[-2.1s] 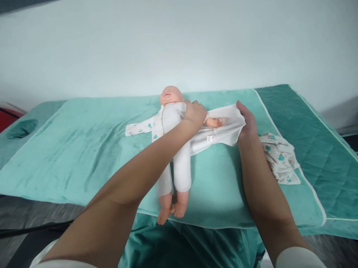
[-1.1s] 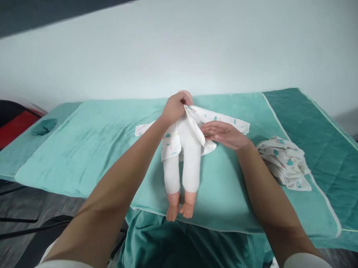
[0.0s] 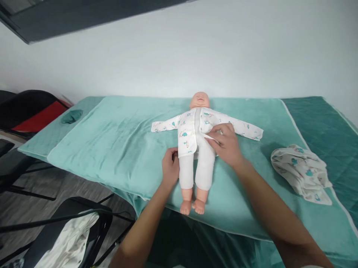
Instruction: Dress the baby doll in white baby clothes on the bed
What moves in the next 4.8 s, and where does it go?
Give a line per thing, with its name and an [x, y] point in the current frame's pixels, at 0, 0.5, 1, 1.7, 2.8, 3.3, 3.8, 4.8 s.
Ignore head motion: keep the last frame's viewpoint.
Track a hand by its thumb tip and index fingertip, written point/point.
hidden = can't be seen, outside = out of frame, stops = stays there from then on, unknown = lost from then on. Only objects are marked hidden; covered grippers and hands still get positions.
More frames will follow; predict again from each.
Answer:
baby doll: [197, 145] [197, 145] [197, 145] [197, 145] [199, 141] stops
left hand: [177, 155]/[179, 151] [178, 157]/[181, 152] [179, 162]/[178, 151] [173, 158]/[173, 157] [185, 124]/[187, 122] [186, 123]/[186, 120] [169, 124]/[174, 124] [180, 141]/[179, 134]
right hand: [207, 138]/[202, 139] [204, 148]/[199, 138] [217, 155]/[221, 143] [224, 158]/[227, 152] [219, 128]/[218, 130] [221, 122]/[217, 122] [270, 128]/[263, 126] [293, 184]/[315, 171]

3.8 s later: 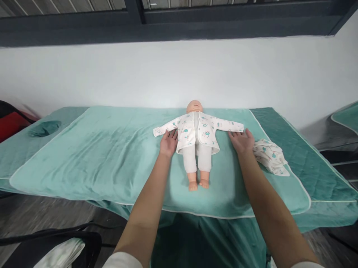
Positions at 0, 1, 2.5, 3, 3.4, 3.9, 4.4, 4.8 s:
white patterned baby pants: [271, 156] [268, 153] [267, 156] [267, 156] [266, 154] [268, 147] [189, 190] [170, 208]
left hand: [168, 130]/[172, 129] [180, 143]/[179, 138] [180, 142]/[179, 137] [175, 141]/[175, 135] [178, 148]/[177, 137] [171, 155]/[172, 151] [195, 149]/[190, 136] [177, 132]/[163, 131]
right hand: [245, 128]/[240, 127] [266, 166]/[276, 154] [214, 145]/[217, 137] [224, 145]/[221, 141] [268, 153]/[273, 148] [270, 138]/[274, 134] [195, 137]/[196, 129] [170, 142]/[193, 135]

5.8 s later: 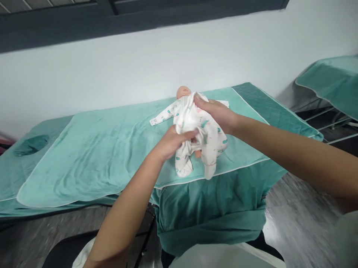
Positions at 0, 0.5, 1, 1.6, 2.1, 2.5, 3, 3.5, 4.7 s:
white patterned baby pants: [200, 136] [192, 133] [189, 138] [200, 152] [201, 156] [201, 155] [206, 151] [204, 143] [192, 128]
left hand: [199, 132]/[196, 129] [189, 122]/[194, 121] [188, 125]/[191, 119] [203, 139]/[203, 136] [202, 145]/[201, 147] [198, 144]/[197, 144] [213, 147]/[212, 144] [201, 135]/[201, 133] [185, 119]/[182, 121]

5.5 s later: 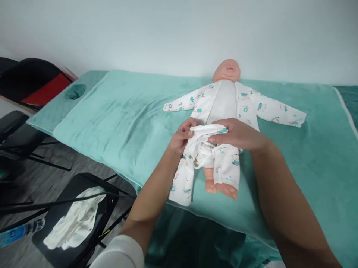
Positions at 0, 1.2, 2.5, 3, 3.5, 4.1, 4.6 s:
white patterned baby pants: [206, 158] [207, 152] [211, 151] [216, 151] [216, 158] [225, 176] [224, 180]
left hand: [196, 132]/[195, 128] [203, 141]/[205, 138] [206, 128]/[207, 124] [208, 133]/[209, 131] [203, 129]/[204, 127] [213, 187]/[213, 186] [209, 201]/[206, 196]
right hand: [208, 140]/[208, 140] [210, 115]/[219, 121] [211, 123]/[216, 122] [215, 128]/[213, 123] [212, 145]/[209, 137] [216, 156]/[213, 151] [218, 161]/[214, 157]

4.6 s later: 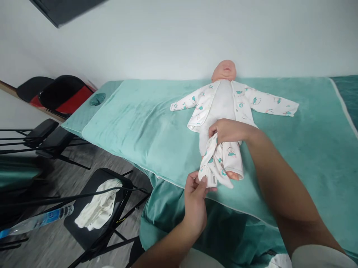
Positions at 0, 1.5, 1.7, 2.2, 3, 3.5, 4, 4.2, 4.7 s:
white patterned baby pants: [220, 160] [215, 155] [214, 154] [209, 154] [213, 148] [212, 149] [212, 146] stops
left hand: [207, 175]/[205, 174] [203, 161]/[203, 155] [198, 151]/[197, 150] [196, 135]/[191, 133] [197, 138]/[194, 147] [197, 132]/[194, 140] [196, 123]/[193, 132] [196, 127]/[193, 137] [196, 131]/[192, 140]
right hand: [216, 146]/[212, 143] [212, 144]/[212, 138] [212, 144]/[212, 139] [209, 146]/[206, 140] [210, 127]/[206, 126] [209, 142]/[210, 134] [210, 126]/[213, 125] [212, 122]/[217, 122] [212, 128]/[212, 124]

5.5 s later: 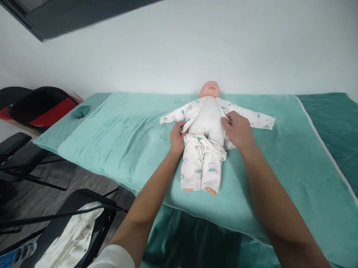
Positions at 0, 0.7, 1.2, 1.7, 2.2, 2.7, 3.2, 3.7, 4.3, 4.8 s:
left hand: [188, 127]/[188, 124] [163, 120]/[167, 126] [170, 129]/[172, 124] [188, 138]/[188, 139] [189, 137]/[186, 145] [192, 143]/[192, 141] [192, 147]/[197, 141] [194, 149]/[197, 146] [198, 149]/[190, 147] [193, 141]/[181, 143]
right hand: [224, 119]/[224, 122] [256, 124]/[254, 119] [229, 120]/[228, 121] [203, 142]/[213, 145] [209, 152]/[209, 150] [205, 145]/[207, 143] [206, 145]/[207, 144] [207, 137]/[200, 140] [210, 139]/[202, 140] [201, 144]/[199, 142]

